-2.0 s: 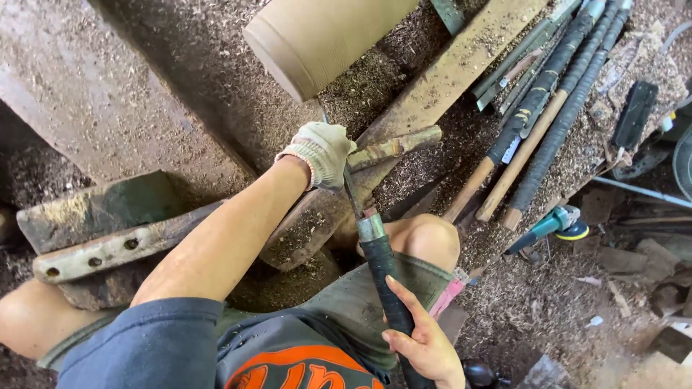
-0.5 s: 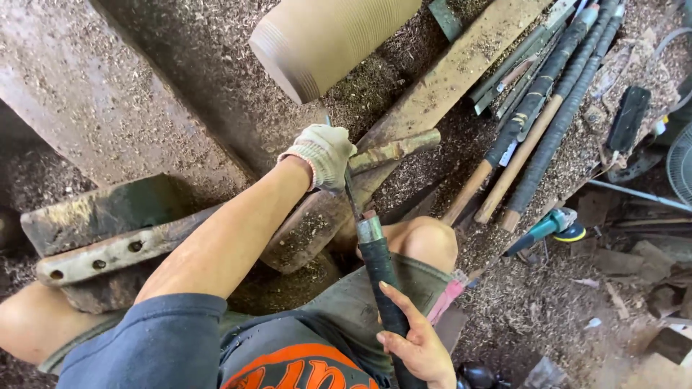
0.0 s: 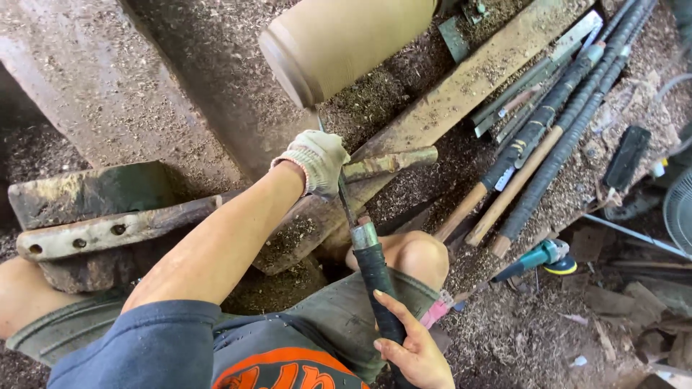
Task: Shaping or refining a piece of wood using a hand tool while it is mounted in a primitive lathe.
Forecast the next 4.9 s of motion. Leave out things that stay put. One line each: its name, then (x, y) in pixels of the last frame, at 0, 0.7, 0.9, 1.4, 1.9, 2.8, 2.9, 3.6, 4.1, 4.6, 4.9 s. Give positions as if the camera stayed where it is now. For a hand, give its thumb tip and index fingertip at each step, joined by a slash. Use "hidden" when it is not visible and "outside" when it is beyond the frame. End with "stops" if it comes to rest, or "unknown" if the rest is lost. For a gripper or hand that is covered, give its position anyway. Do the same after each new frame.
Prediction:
long turning chisel with black wrapped handle: (369, 252) (381, 249) (379, 260) (353, 273) (351, 270) (367, 265) (369, 265) (348, 273) (336, 276) (352, 273) (361, 269)
wooden tool-rest pole with three holes: (229, 202) (228, 192) (230, 194) (235, 213) (234, 214) (232, 213) (231, 212) (232, 214) (236, 221) (240, 214) (242, 212)
left hand: (323, 186)/(324, 173) (318, 173)/(345, 142) (317, 171)/(353, 143) (327, 179)/(346, 160) (330, 177)/(348, 157) (326, 177)/(328, 163) (323, 180)/(326, 165) (319, 184)/(340, 161) (317, 184)/(334, 164) (322, 183)/(336, 164) (324, 184)/(325, 169)
right hand: (376, 348)/(379, 296) (405, 338)/(410, 273) (395, 362)/(412, 284) (339, 387)/(368, 310) (337, 381)/(364, 312) (375, 373)/(383, 303) (378, 372)/(385, 302) (336, 383)/(358, 313) (312, 385)/(343, 318) (344, 385)/(362, 316) (359, 376)/(373, 314)

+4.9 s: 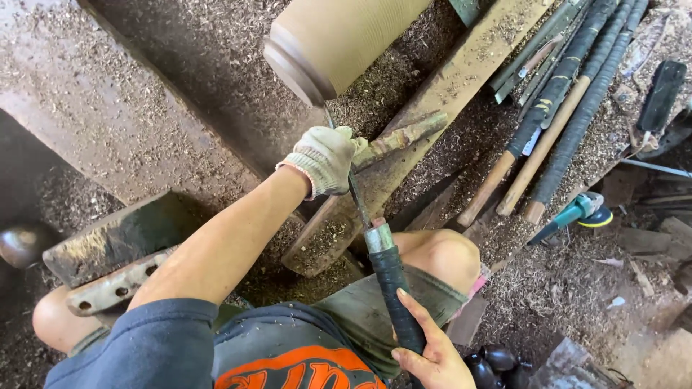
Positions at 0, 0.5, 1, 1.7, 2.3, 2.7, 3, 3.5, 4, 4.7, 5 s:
long turning chisel with black wrapped handle: (385, 254) (389, 248) (381, 246) (384, 251) (388, 245) (385, 242) (381, 247) (387, 245) (390, 238) (396, 236) (387, 247)
left hand: (337, 175)/(336, 159) (333, 174)/(331, 158) (336, 171)/(337, 149) (338, 176)/(337, 152) (336, 172)/(335, 153) (333, 174)/(332, 152) (337, 175)/(334, 153) (336, 178)/(337, 153) (334, 177)/(350, 140) (344, 170)/(352, 141) (348, 174)/(356, 153)
right hand: (395, 357)/(402, 296) (410, 347)/(408, 288) (393, 354)/(398, 285) (397, 351)/(403, 290) (410, 339)/(410, 281) (399, 345)/(403, 279) (393, 350)/(400, 288) (403, 344)/(406, 285) (412, 333)/(411, 276) (411, 339)/(412, 275) (392, 345)/(402, 286)

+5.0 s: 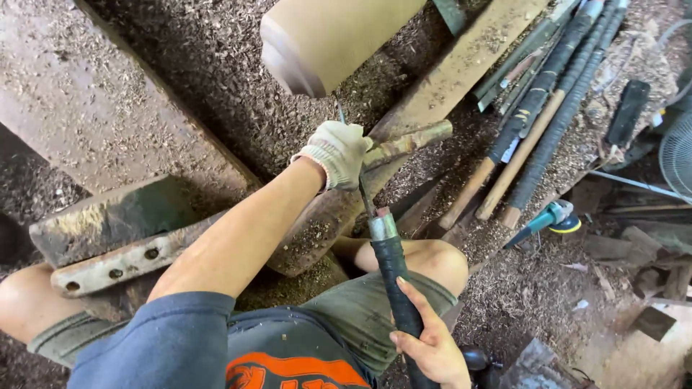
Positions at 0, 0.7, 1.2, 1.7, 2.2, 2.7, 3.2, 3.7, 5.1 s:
long turning chisel with black wrapped handle: (387, 244) (403, 237) (401, 233) (389, 239) (398, 240) (408, 235) (406, 242) (376, 251) (390, 244)
left hand: (349, 172)/(356, 152) (351, 175)/(347, 159) (345, 175)/(345, 159) (349, 171)/(350, 151) (351, 176)/(352, 158) (352, 174)/(353, 159) (353, 153)/(347, 137) (339, 168)/(355, 142) (344, 169)/(347, 147)
right hand: (393, 339)/(401, 282) (426, 329)/(420, 273) (430, 323)/(423, 267) (396, 336)/(400, 279) (413, 335)/(413, 279) (431, 326)/(425, 271) (427, 338)/(422, 281) (377, 358)/(388, 293) (401, 341)/(403, 286)

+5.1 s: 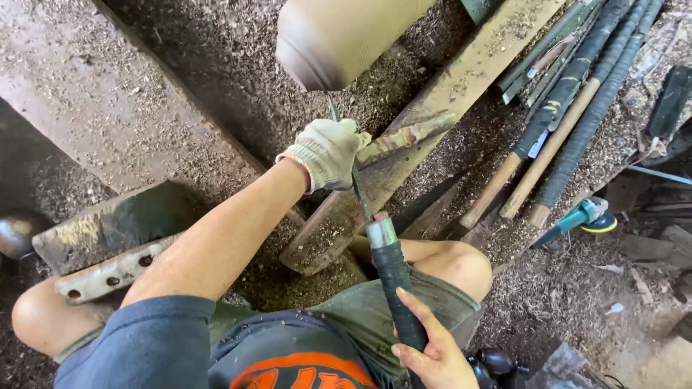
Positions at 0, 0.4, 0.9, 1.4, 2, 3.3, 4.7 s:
wooden tool-rest pole with three holes: (258, 205) (257, 208) (260, 205) (255, 204) (243, 202) (243, 202) (233, 212)
left hand: (341, 171)/(345, 148) (343, 173)/(340, 151) (350, 170)/(367, 139) (338, 172)/(339, 153) (332, 164)/(356, 123) (339, 156)/(347, 137) (332, 168)/(335, 148)
right hand: (395, 352)/(401, 295) (403, 350)/(407, 291) (409, 347)/(411, 290) (411, 339)/(410, 285) (425, 343)/(420, 290) (424, 346)/(419, 292) (421, 353)/(416, 295)

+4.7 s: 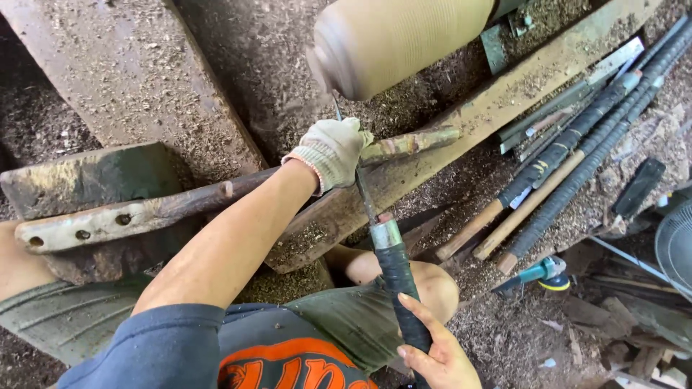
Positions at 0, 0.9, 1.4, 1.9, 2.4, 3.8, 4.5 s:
left hand: (346, 164)/(351, 146) (360, 157)/(361, 145) (342, 170)/(348, 152) (344, 171)/(354, 149) (340, 169)/(346, 152) (337, 175)/(337, 155) (341, 172)/(346, 154)
right hand: (401, 355)/(403, 299) (374, 310)/(396, 241) (380, 307)/(395, 241) (387, 301)/(399, 230) (376, 305)/(391, 237) (377, 306)/(390, 241) (382, 304)/(396, 237)

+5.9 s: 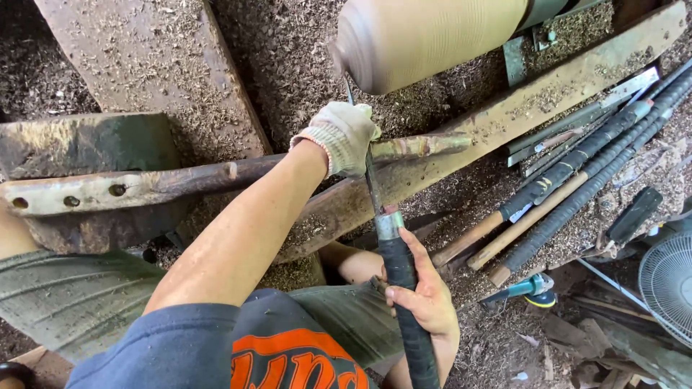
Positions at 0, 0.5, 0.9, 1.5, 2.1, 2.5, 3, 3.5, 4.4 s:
long turning chisel with black wrapped handle: (394, 243) (391, 252) (367, 254) (369, 254) (386, 250) (390, 250) (391, 248) stops
left hand: (353, 164)/(358, 144) (354, 150)/(366, 136) (358, 161)/(372, 143) (358, 159)/(364, 144) (352, 163)/(353, 152) (350, 161)/(356, 151) (351, 159)/(354, 148) (353, 168)/(360, 148) (352, 165)/(360, 145)
right hand: (389, 294)/(404, 231) (388, 305)/(401, 239) (345, 304)/(378, 244) (350, 307)/(377, 246) (375, 304)/(395, 242) (380, 301)/(396, 238) (382, 301)/(399, 239) (383, 300)/(401, 234) (390, 299)/(404, 235)

